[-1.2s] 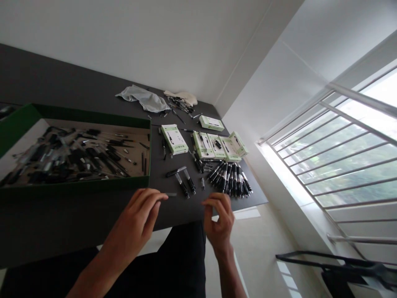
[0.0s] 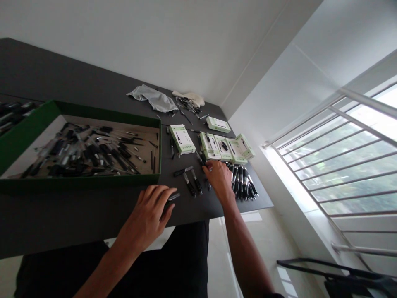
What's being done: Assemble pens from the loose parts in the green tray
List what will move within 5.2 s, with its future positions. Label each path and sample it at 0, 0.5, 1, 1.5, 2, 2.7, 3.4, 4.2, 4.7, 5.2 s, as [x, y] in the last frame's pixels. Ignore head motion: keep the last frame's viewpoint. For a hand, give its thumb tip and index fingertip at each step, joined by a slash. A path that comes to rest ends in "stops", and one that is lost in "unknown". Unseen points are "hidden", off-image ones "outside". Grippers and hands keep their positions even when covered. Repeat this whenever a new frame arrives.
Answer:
clear pen barrel with black grip: [203, 164] [202, 161] [145, 198] [121, 193] [122, 190] [128, 195] [122, 188] [148, 200] [143, 194] [146, 185]
thin black ink refill: hidden hidden hidden hidden hidden hidden hidden hidden [195, 134] [171, 163]
left hand: [171, 202]/[177, 191] [169, 198]/[176, 187] [152, 203]/[162, 195] [124, 195]/[135, 197] [124, 194]/[133, 206] [131, 195]/[134, 210] [114, 175]/[130, 183] [150, 200]/[158, 206] [144, 194]/[153, 195] [144, 187]/[156, 183]
right hand: [204, 167]/[204, 166] [203, 165]/[199, 169] [174, 194]/[168, 194] [198, 141]/[193, 140] [202, 153]/[201, 153] [200, 136]/[198, 148] [211, 150]/[206, 151] [201, 141]/[202, 140] [193, 137]/[198, 133] [167, 166]/[166, 165]

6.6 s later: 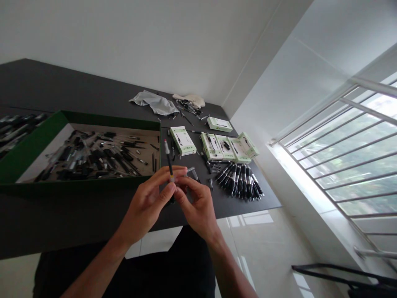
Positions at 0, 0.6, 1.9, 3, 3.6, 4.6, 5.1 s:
clear pen barrel with black grip: [174, 190] [170, 196] [125, 168] [115, 167] [137, 158] [165, 140] [155, 149]
thin black ink refill: [169, 163] [165, 159] [103, 152] [105, 145] [91, 128] [122, 137] [124, 141]
left hand: [174, 182]/[186, 174] [176, 164]/[185, 168] [104, 142]/[121, 155] [94, 119]/[115, 150] [96, 118]/[110, 145] [124, 136]/[123, 153] [127, 142]/[122, 155]
right hand: [171, 189]/[168, 183] [168, 196]/[167, 190] [135, 161]/[133, 167] [124, 158]/[124, 166] [144, 151]/[137, 157] [165, 140]/[160, 144] [154, 151]/[154, 148]

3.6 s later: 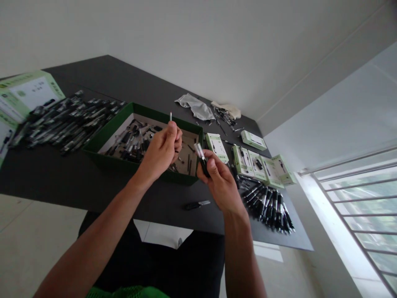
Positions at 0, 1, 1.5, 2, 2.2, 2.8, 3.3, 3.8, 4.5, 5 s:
clear pen barrel with black grip: [202, 161] [231, 151] [222, 157] [214, 168] [200, 172] [220, 187] [281, 174] [274, 175] stops
clear pen barrel with black grip: hidden [220, 195] [220, 195] [220, 195] [220, 195] [220, 195] [220, 195] [220, 195] [220, 195] [202, 177]
thin black ink refill: [171, 126] [184, 137] [181, 140] [182, 133] [184, 128] [227, 162] [291, 160] hidden hidden hidden
left hand: [179, 120]/[177, 142] [186, 136]/[179, 150] [184, 141]/[175, 151] unknown
right hand: [209, 157]/[196, 158] [230, 152]/[221, 153] [220, 159]/[216, 155] [217, 166]/[211, 163] [205, 174]/[198, 166] [219, 186]/[210, 178] [281, 170]/[277, 169] [273, 166]/[279, 166] [226, 189]/[227, 191] [206, 179]/[203, 178]

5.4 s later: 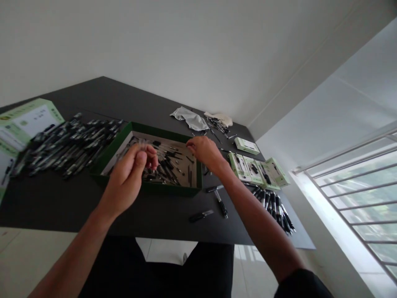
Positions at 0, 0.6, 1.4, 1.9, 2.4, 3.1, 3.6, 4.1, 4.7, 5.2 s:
clear pen barrel with black grip: [201, 216] [201, 216] [201, 216] [201, 216] [201, 216] [201, 216] [205, 214] [207, 196] [189, 184] [213, 206]
clear pen barrel with black grip: [146, 152] [144, 145] [207, 175] [232, 189] [273, 181] [274, 181] hidden hidden hidden hidden
thin black ink refill: hidden [180, 136] [247, 161] [245, 176] [283, 162] hidden hidden hidden hidden hidden
left hand: [149, 152]/[156, 157] [148, 146]/[157, 141] [224, 178]/[224, 178] [252, 184]/[257, 185] [250, 179]/[241, 160] [216, 172]/[217, 156] [203, 217]/[208, 213] [209, 200]/[211, 199] [193, 183]/[194, 180] [213, 204]/[215, 197]
right hand: [190, 148]/[187, 148] [183, 142]/[183, 143] [243, 165]/[236, 164] [244, 194]/[241, 188] [279, 179]/[276, 175] [273, 172]/[276, 172] [219, 201]/[222, 202] [233, 162]/[229, 162] [223, 165]/[226, 161] [230, 167]/[229, 164]

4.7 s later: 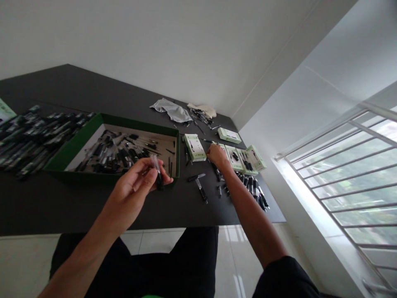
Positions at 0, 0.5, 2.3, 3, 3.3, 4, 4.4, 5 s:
clear pen barrel with black grip: [158, 171] [178, 189] [181, 196] stops
clear pen barrel with black grip: [202, 191] [202, 191] [176, 185] [187, 186] [192, 189] [225, 178] [248, 164] hidden
thin black ink refill: hidden hidden [209, 142] [213, 163] [212, 168] [230, 164] hidden hidden
left hand: [159, 169]/[163, 167] [178, 187]/[181, 181] [180, 187]/[186, 190] [198, 188]/[201, 190] [206, 191]/[203, 199] [229, 184]/[217, 160] [198, 180]/[195, 163] [176, 177]/[184, 168]
right hand: [205, 155]/[208, 151] [211, 156]/[211, 153] [206, 152]/[210, 147] [207, 169]/[205, 168] [210, 179]/[206, 177] [230, 179]/[228, 174] [245, 158]/[248, 158] [242, 153]/[245, 155]

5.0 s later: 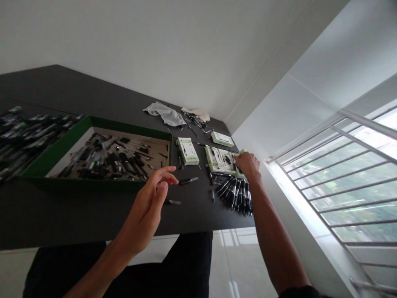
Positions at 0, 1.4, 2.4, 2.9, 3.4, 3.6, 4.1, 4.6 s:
clear pen barrel with black grip: [171, 202] hidden [55, 134] [75, 129] [93, 121] [86, 117] [87, 119] [93, 122]
left hand: [166, 181]/[175, 172] [137, 191]/[150, 186] [60, 128]/[67, 131] [89, 134]/[86, 134] [99, 125]/[98, 125] [96, 123]/[95, 123] [94, 124]/[97, 121] [98, 123]/[99, 121]
right hand: [234, 156]/[237, 158] [195, 212]/[187, 215] [119, 166]/[117, 170] [141, 148]/[136, 149] [142, 156]/[137, 149] [123, 164]/[111, 152] [138, 161]/[124, 164] [136, 158]/[127, 160]

